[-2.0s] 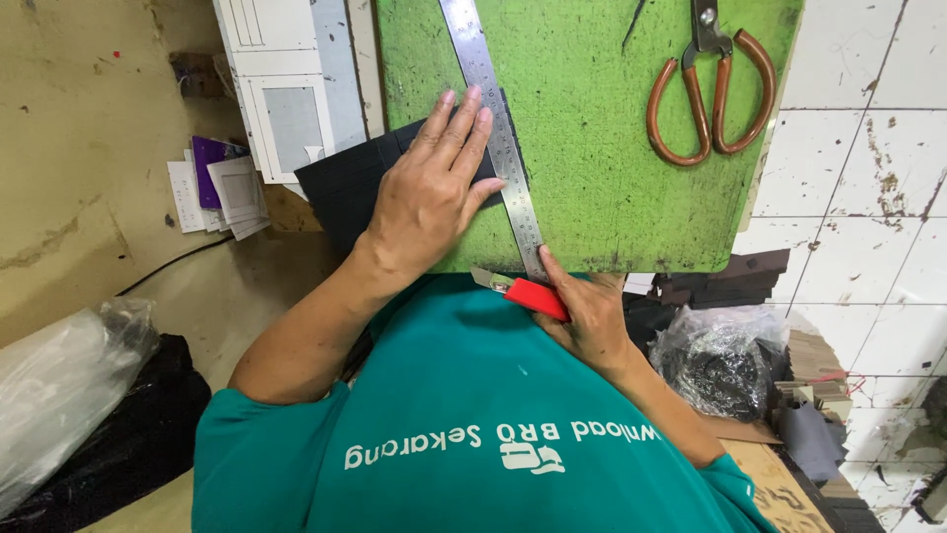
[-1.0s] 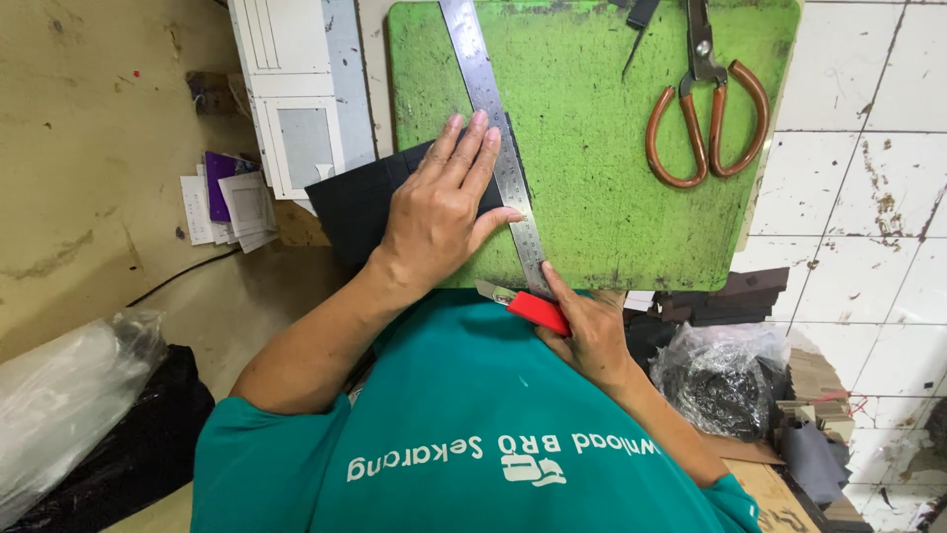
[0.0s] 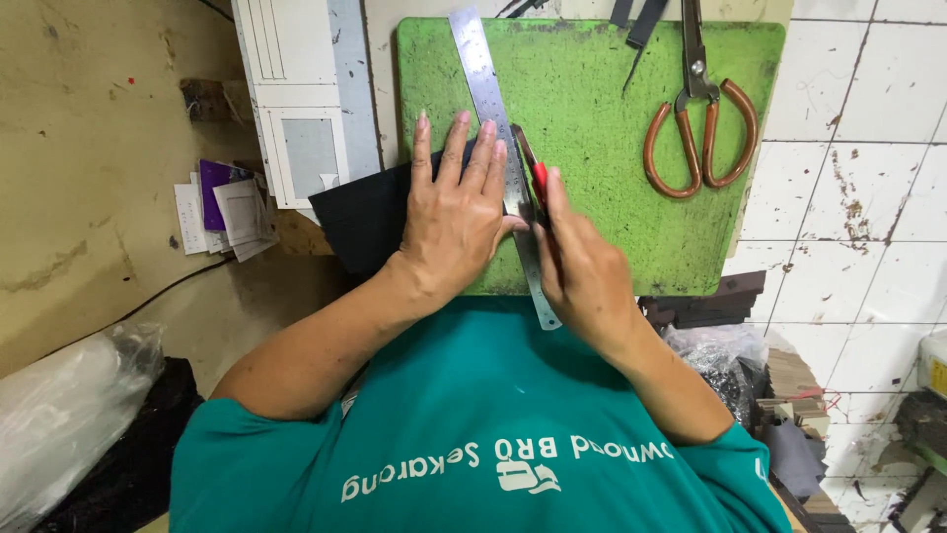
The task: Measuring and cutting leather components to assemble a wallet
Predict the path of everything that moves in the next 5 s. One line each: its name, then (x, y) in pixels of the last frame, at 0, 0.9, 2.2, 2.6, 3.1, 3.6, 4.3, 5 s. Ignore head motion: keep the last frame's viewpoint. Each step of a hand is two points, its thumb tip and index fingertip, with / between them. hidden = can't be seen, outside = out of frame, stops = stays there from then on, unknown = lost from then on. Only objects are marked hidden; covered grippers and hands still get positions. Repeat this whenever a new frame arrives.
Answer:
black leather wallet panel: (397, 204) (399, 206) (398, 212) (400, 207) (420, 213) (434, 272) (450, 249) (470, 281)
steel ruler: (506, 167) (505, 170) (502, 194) (510, 188) (516, 237) (562, 220) (521, 173) (521, 173)
red utility knife: (539, 178) (561, 271) (520, 223) (558, 309) (609, 311) (612, 289) (659, 410) (659, 410)
scissors with copper-colored handles: (697, 101) (697, 101) (697, 101) (697, 101) (697, 101) (697, 101) (632, 250) (580, 303)
left hand: (525, 225)/(506, 148) (531, 227)/(504, 140) (525, 229)/(503, 153) (524, 231)/(502, 147) (480, 211)/(446, 155) (452, 233)/(459, 198) (465, 209)/(492, 138) (493, 244)/(525, 180)
right hand: (535, 229)/(551, 164) (576, 324)/(581, 260) (533, 219)/(536, 153) (558, 319)/(559, 264) (573, 258)/(602, 214) (565, 238)/(601, 196) (607, 293)/(618, 275) (575, 352)/(546, 299)

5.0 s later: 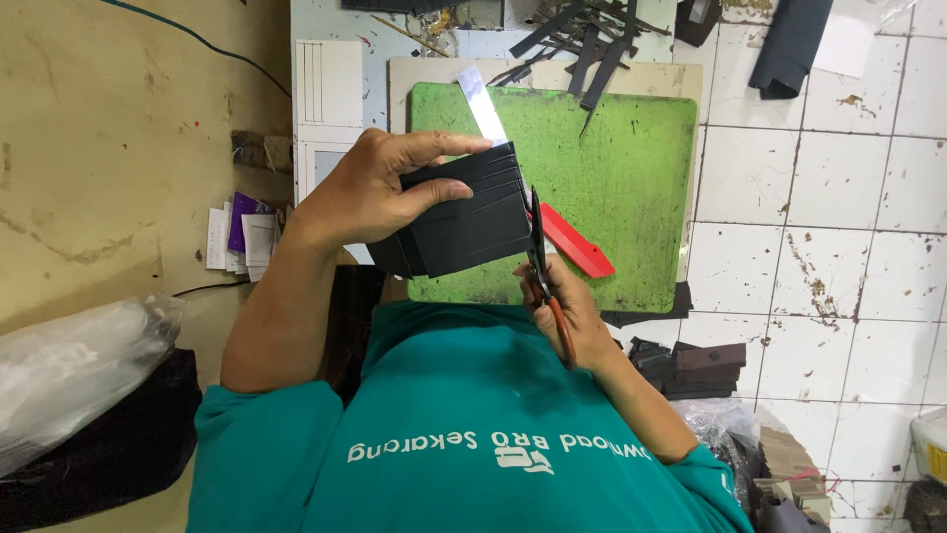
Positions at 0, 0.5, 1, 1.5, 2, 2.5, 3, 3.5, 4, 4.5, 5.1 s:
black leather wallet panel: (451, 219) (458, 226) (463, 229) (467, 243) (466, 240) (454, 229) (446, 221) (402, 237) (417, 231) (454, 189) (451, 181)
red utility knife: (570, 240) (570, 240) (570, 240) (570, 240) (570, 240) (570, 240) (570, 240) (502, 154) (579, 52) (436, 197) (440, 195)
scissors with copper-colored handles: (545, 281) (545, 276) (547, 275) (550, 267) (553, 265) (587, 231) (635, 179) (635, 192) stops
left hand: (470, 192)/(492, 141) (478, 201)/(504, 151) (480, 204)/(506, 155) (486, 218)/(509, 173) (485, 217)/(508, 171) (474, 209)/(494, 163) (455, 195)/(469, 149) (398, 215)/(401, 160) (423, 205)/(431, 154) (460, 209)/(428, 143) (463, 203)/(427, 149)
right hand: (537, 308)/(516, 278) (536, 302)/(515, 272) (536, 290)/(523, 279) (534, 282)/(522, 278) (545, 282)/(525, 277) (580, 246)/(583, 221) (608, 205)/(627, 179) (519, 178)/(520, 146) (629, 102)/(613, 72) (503, 298)/(505, 252) (496, 293)/(492, 251)

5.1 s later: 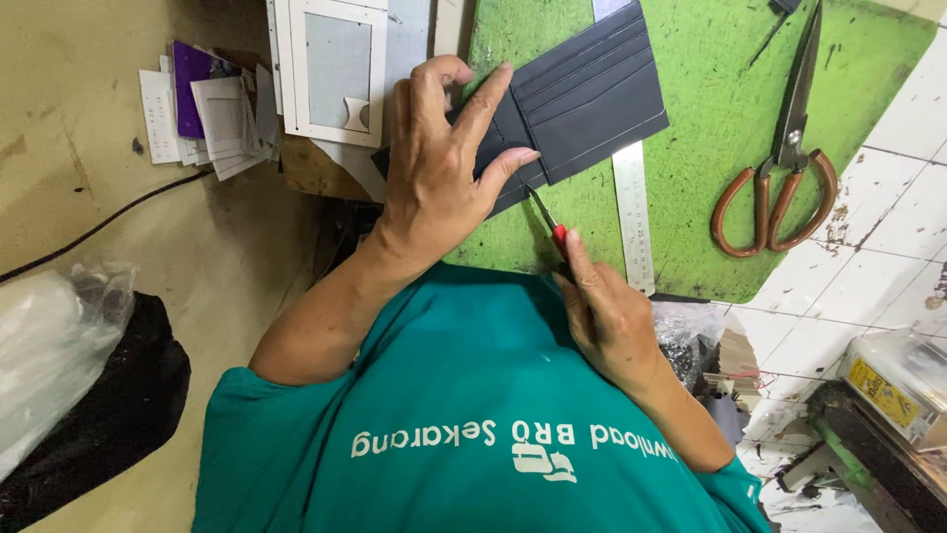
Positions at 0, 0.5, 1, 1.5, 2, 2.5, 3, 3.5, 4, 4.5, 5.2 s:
black leather wallet panel: (530, 121) (529, 121) (530, 126) (529, 123) (531, 121) (537, 130) (625, 176) (537, 225) (550, 230) (513, 190) (497, 170)
red utility knife: (561, 238) (557, 229) (571, 252) (581, 251) (573, 234) (601, 279) hidden hidden hidden outside (683, 487)
left hand: (538, 152)/(505, 66) (538, 155)/(506, 65) (538, 149)/(508, 69) (534, 151)/(507, 73) (532, 149)/(506, 71) (535, 149)/(506, 72) (607, 208)/(596, 172) (519, 270)/(495, 201) (519, 257)/(500, 190) (547, 228)/(534, 177) (465, 130)/(436, 64)
right hand: (558, 282)/(572, 239) (560, 284)/(571, 240) (565, 301)/(569, 251) (565, 279)/(582, 241) (573, 282)/(572, 240) (587, 297)/(580, 246) (643, 293)/(692, 292) (621, 296)/(679, 307) (631, 279)/(698, 266) (557, 212)/(606, 180) (527, 167)/(572, 127)

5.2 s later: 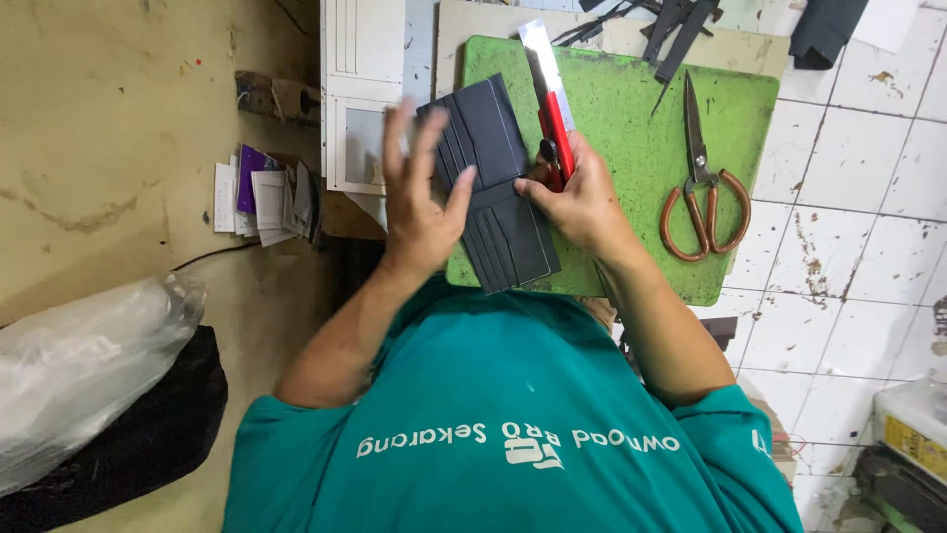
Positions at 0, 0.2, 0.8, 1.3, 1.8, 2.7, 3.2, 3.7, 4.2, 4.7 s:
steel ruler: (565, 126) (565, 126) (565, 126) (583, 157) (541, 160) stops
red utility knife: (553, 126) (560, 118) (587, 165) (635, 249) (557, 294) (538, 288) (539, 289) (542, 308) stops
left hand: (464, 160)/(442, 109) (498, 177)/(489, 131) (518, 197)/(501, 126) (519, 204)/(502, 127) (516, 208)/(501, 126) (518, 207)/(503, 114) stops
right hand: (510, 184)/(538, 153) (519, 177)/(548, 143) (562, 196)/(586, 162) (610, 266)/(636, 271) (551, 307)/(567, 266) (541, 302)/(554, 261) (541, 302)/(555, 259) (550, 314)/(558, 273) stops

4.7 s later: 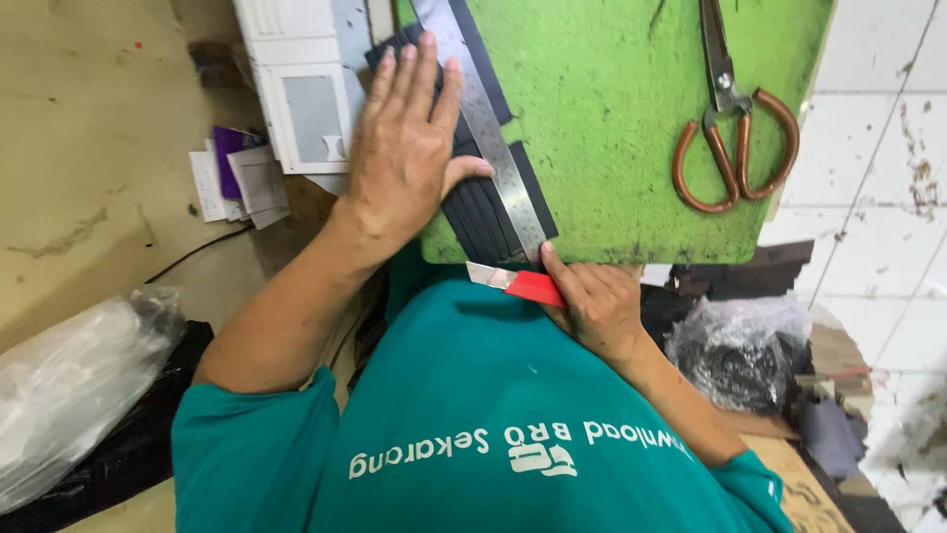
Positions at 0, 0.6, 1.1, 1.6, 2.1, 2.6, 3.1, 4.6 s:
red utility knife: (528, 286) (529, 284) (533, 280) (512, 104) (468, 54) (523, 178) (485, 60) (471, 55)
left hand: (498, 175)/(455, 58) (495, 174)/(455, 59) (517, 179)/(457, 55) (513, 178)/(463, 64) (474, 132)/(459, 60) (514, 179)/(466, 64) (491, 154)/(462, 59) (482, 154)/(468, 71)
right hand: (535, 292)/(545, 245) (531, 286)/(544, 244) (543, 291)/(546, 245) (522, 174)/(529, 105) (489, 142)/(481, 48) (566, 253)/(530, 194) (494, 145)/(501, 60) (498, 140)/(484, 53)

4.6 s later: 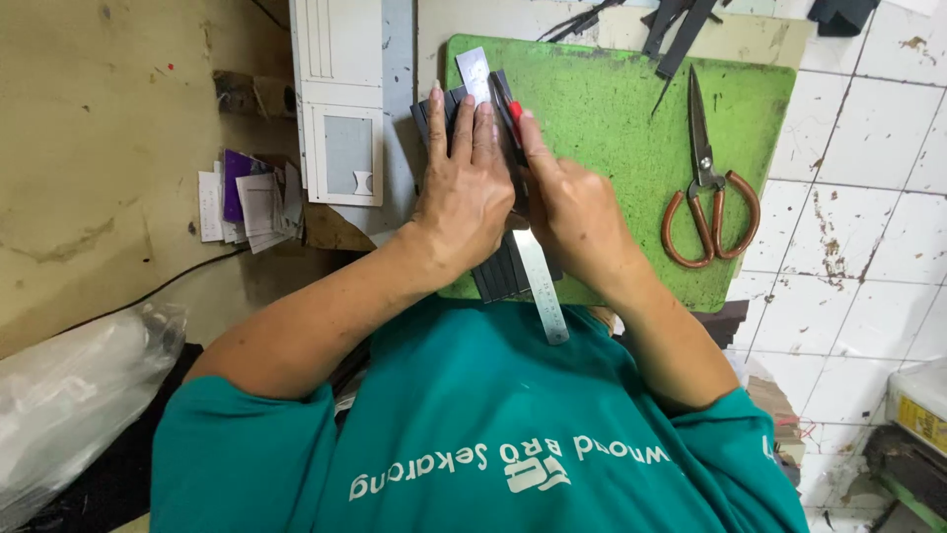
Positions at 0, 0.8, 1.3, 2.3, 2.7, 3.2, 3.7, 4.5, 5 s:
steel ruler: (515, 195) (516, 202) (516, 205) (524, 209) (518, 205) (524, 218) (520, 206) stops
red utility knife: (515, 116) (582, 226) (556, 247) (597, 313) (552, 244) (564, 298) (570, 285) (552, 247) (559, 268)
left hand: (508, 198)/(503, 127) (531, 230)/(503, 159) (542, 277)/(513, 166) stops
right hand: (526, 188)/(530, 115) (580, 276)/(598, 231) (557, 298)/(569, 253) (598, 365)/(615, 328) (549, 301)/(563, 251) (582, 367)/(574, 306) (584, 348)/(589, 298) (567, 303)/(562, 251) (587, 337)/(567, 272)

